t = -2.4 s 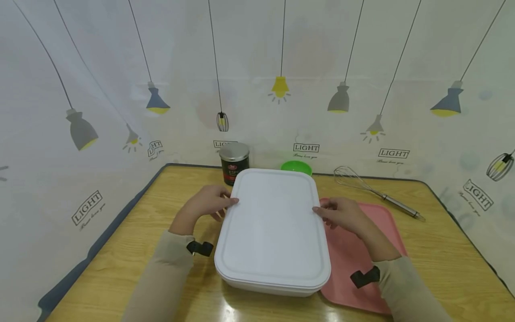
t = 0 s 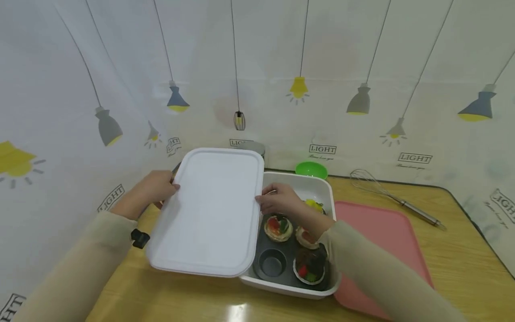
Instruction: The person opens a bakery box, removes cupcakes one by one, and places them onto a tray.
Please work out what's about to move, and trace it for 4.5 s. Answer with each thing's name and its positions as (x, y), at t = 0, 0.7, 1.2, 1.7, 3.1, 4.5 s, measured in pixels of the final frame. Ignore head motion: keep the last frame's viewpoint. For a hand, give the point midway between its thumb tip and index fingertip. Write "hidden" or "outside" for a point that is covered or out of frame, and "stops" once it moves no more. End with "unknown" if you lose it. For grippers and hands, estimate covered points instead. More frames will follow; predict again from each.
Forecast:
white plastic box lid: (212, 208) (187, 211) (186, 214) (187, 219) (176, 224) (176, 224)
left hand: (182, 186) (158, 193) (160, 199) (160, 207) (252, 179) (255, 185)
right hand: (259, 196) (231, 197) (229, 196) (226, 198) (305, 237) (304, 264)

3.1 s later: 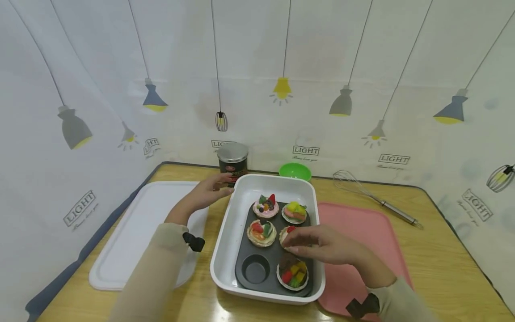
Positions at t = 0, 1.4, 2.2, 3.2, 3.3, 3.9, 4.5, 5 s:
chocolate cupcake with fruit topping: (293, 274) (292, 275) (293, 273) (307, 233) (316, 220) (336, 203) (335, 209) (333, 208)
right hand: (288, 242) (287, 269) (287, 265) (299, 225) (308, 215) (328, 196) (329, 202) (328, 201)

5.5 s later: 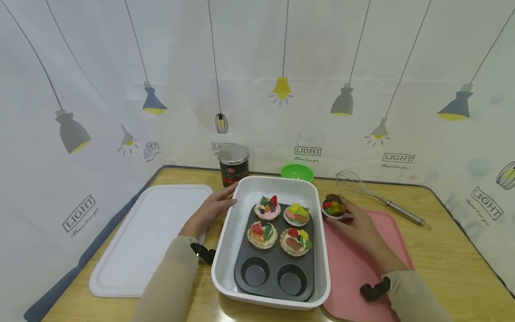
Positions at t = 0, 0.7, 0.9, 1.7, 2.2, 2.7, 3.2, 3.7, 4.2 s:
right hand: (331, 204) (332, 204) (333, 200) (292, 238) stops

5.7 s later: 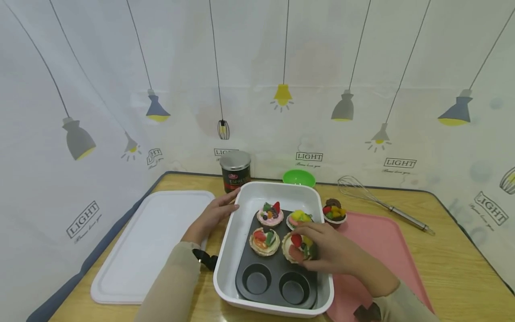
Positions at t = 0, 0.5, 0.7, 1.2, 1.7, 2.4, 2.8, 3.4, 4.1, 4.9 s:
cream cupcake with red, yellow and green fruit: (299, 247) (307, 236) (311, 232) (343, 206) (371, 211) (366, 219) (364, 221) stops
right hand: (296, 245) (303, 234) (308, 231) (339, 204) (363, 203) (356, 211) (354, 213) stops

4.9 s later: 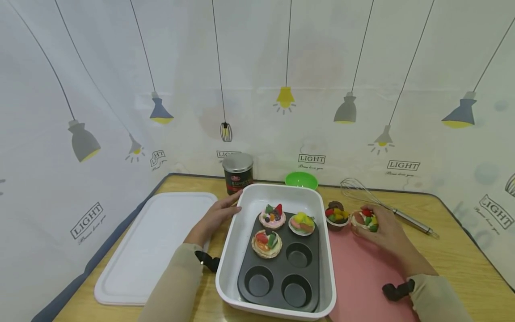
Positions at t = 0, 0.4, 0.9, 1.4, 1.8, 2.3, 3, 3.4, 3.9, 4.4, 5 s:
right hand: (354, 214) (353, 214) (352, 207) (290, 223) (264, 240) (266, 241) (267, 244) (267, 245) (268, 242) stops

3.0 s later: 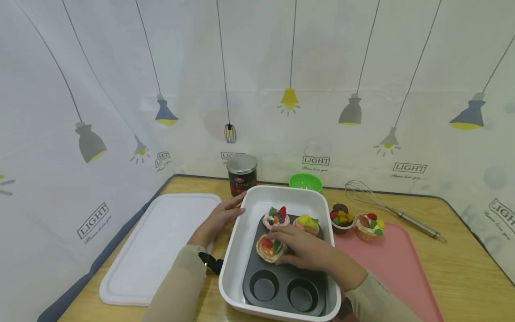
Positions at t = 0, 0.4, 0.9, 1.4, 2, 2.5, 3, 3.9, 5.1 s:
cream cupcake with red-orange fruit and green leaf: (271, 248) (271, 248) (270, 247) (270, 245) (269, 242) (269, 238) (304, 232) (348, 233) (346, 242)
right hand: (271, 246) (271, 247) (271, 244) (271, 243) (271, 241) (273, 237) (306, 231) (347, 230) (342, 238)

